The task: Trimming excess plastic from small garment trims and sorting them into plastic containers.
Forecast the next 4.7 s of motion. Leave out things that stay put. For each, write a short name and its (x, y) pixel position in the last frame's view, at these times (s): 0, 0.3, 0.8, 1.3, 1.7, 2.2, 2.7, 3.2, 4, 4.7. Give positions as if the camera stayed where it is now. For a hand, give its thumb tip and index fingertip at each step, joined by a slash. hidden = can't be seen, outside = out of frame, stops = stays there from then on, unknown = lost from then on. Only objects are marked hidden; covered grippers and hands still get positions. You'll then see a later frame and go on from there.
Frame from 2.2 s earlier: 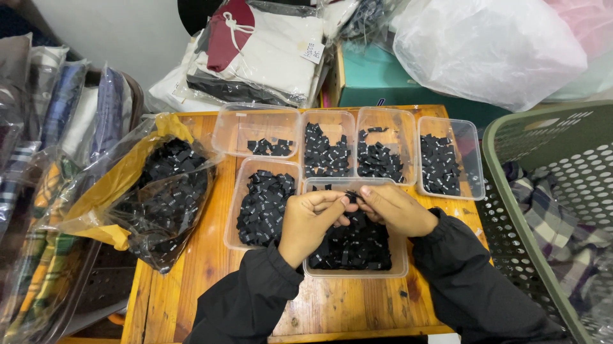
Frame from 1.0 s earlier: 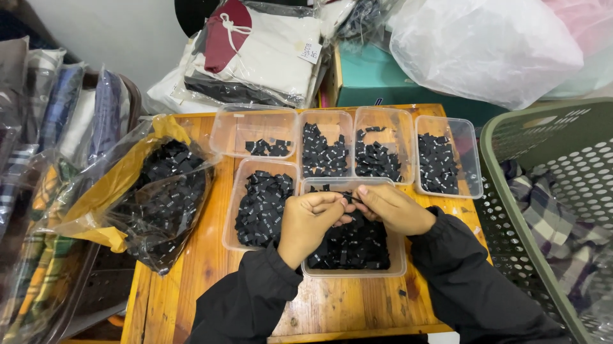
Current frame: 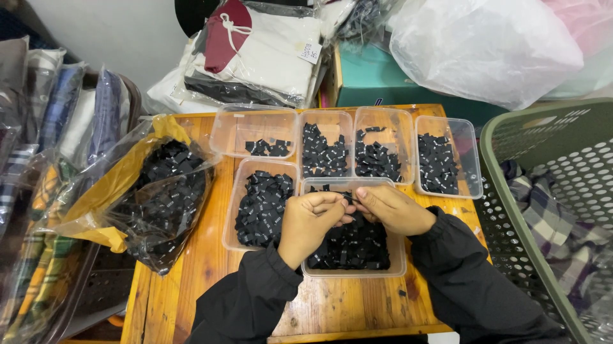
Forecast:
black thread snips: (359, 200) (371, 195) (370, 190) (370, 193) (370, 185) (367, 187) (368, 199) (363, 195) stops
small black garment label: (348, 199) (347, 196) (348, 198) (351, 203) (349, 198) (344, 186) (350, 183) (350, 186) stops
left hand: (346, 204)/(350, 198) (344, 198)/(345, 190) (342, 200)/(343, 192) (341, 204)/(349, 196) (349, 203)/(350, 198) (338, 191)/(343, 184) (345, 186)/(348, 183) (348, 189)/(349, 183) stops
right hand: (357, 182)/(370, 213) (347, 217)/(364, 214) (351, 201)/(348, 201) (354, 201)/(354, 207) (354, 190)/(350, 194) (374, 176)/(358, 201) (372, 184)/(361, 208) (366, 181)/(360, 207) stops

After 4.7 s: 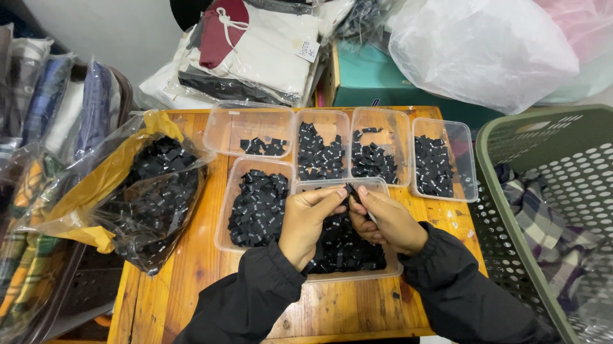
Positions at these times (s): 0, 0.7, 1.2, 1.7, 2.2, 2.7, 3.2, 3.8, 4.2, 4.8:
black thread snips: (357, 198) (356, 198) (356, 198) (356, 197) (354, 196) (382, 176) (386, 176) (358, 146) (379, 194) (377, 197)
small black garment label: (347, 190) (346, 191) (346, 191) (345, 190) (345, 190) (348, 192) (360, 193) (335, 146) hidden hidden
left hand: (344, 193)/(345, 188) (344, 194)/(345, 190) (344, 193)/(345, 189) (343, 192)/(344, 186) (344, 192)/(344, 185) (340, 191)/(347, 185) (359, 210)/(362, 204) (330, 239)/(337, 247) (343, 207)/(350, 200) (339, 206)/(347, 196)
right hand: (360, 183)/(359, 212) (359, 185)/(360, 215) (360, 183)/(361, 213) (360, 182)/(361, 213) (358, 182)/(359, 213) (365, 185)/(359, 187) (361, 186)/(360, 183) (338, 149)/(342, 159) (353, 194)/(345, 189) (354, 202)/(353, 201)

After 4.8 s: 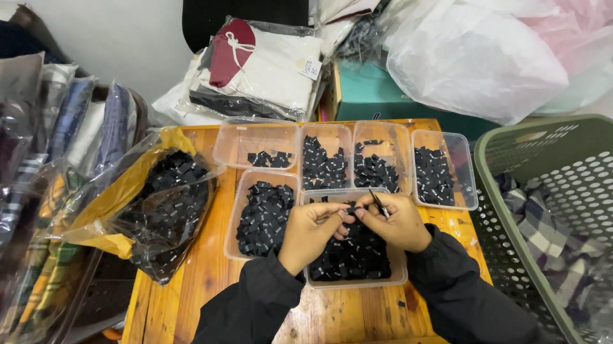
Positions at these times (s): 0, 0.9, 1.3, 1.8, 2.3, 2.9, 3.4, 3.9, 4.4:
black thread snips: (379, 204) (379, 210) (383, 203) (355, 201) stops
small black garment label: (351, 209) (346, 206) (352, 208) (336, 193) (338, 195) (344, 199) stops
left hand: (343, 214)/(351, 204) (335, 202)/(347, 200) (353, 219)/(349, 199) (331, 200)/(333, 187) (334, 203)/(335, 190) (340, 207)/(341, 194) stops
right hand: (357, 210)/(356, 209) (351, 207)/(348, 205) (359, 204)/(355, 201) (361, 194)/(357, 220) (356, 189)/(361, 222) (356, 191)/(364, 224) stops

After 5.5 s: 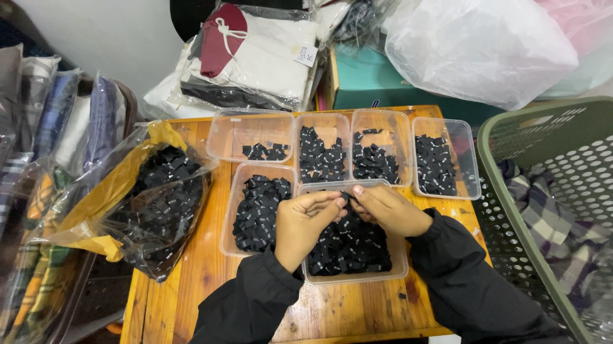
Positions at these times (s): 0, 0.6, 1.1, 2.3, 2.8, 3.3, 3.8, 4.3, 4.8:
black thread snips: (353, 198) (351, 198) (352, 198) (351, 198) (370, 186) (375, 182) (370, 189) stops
left hand: (343, 203)/(342, 192) (340, 201)/(341, 196) (340, 201)/(342, 197) (343, 204)/(344, 199) (340, 199)/(345, 196) (345, 207)/(345, 197) (343, 208)/(345, 196) (345, 210)/(343, 191) (350, 213)/(343, 191)
right hand: (353, 186)/(371, 214) (350, 189)/(371, 216) (351, 188)/(371, 217) (351, 189)/(372, 216) (348, 194)/(344, 190) (355, 188)/(350, 189) (348, 199)/(344, 198) (348, 204)/(345, 203) (350, 206)/(349, 200)

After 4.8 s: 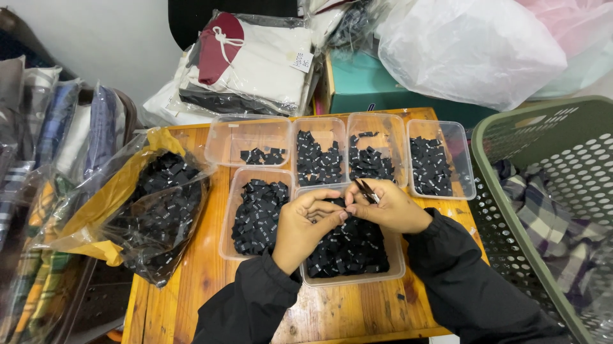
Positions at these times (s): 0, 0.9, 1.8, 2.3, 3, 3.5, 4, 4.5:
black thread snips: (367, 191) (367, 192) (366, 192) (370, 192) (362, 187) (346, 202) stops
left hand: (346, 214)/(339, 193) (341, 210)/(333, 191) (338, 209)/(332, 190) (345, 210)/(345, 203) (337, 210)/(339, 205) stops
right hand: (345, 208)/(344, 202) (344, 209)/(342, 205) (347, 210)/(345, 207) (346, 207)/(345, 203) (357, 189)/(355, 208) (348, 190)/(359, 223) (346, 192)/(363, 220) (344, 191)/(363, 219)

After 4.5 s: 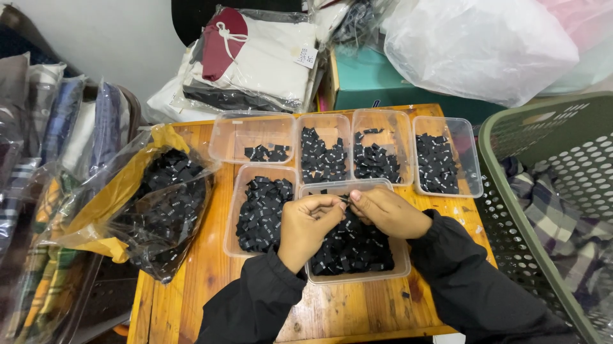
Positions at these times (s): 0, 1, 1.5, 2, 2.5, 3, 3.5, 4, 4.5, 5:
black thread snips: (350, 200) (378, 186) (378, 170) (375, 175) (399, 165) (451, 148) (378, 192) stops
small black garment label: (344, 201) (349, 202) (356, 190) (350, 195) (371, 181) (435, 155) hidden hidden hidden hidden
left hand: (344, 206)/(344, 202) (347, 209)/(350, 204) (353, 238)/(352, 229) (347, 241)/(349, 246) (354, 246)/(350, 249) (370, 240)/(373, 233) (353, 212)/(356, 202) (348, 209)/(353, 201) (337, 212)/(350, 198) (339, 214)/(345, 197)
right hand: (350, 189)/(369, 218) (351, 204)/(351, 198) (358, 185)/(356, 183) (354, 192)/(353, 190) (374, 179)/(370, 175) (436, 151)/(456, 163) (352, 198)/(345, 194) (353, 203)/(353, 198) (353, 196)/(351, 191) (359, 205)/(357, 194)

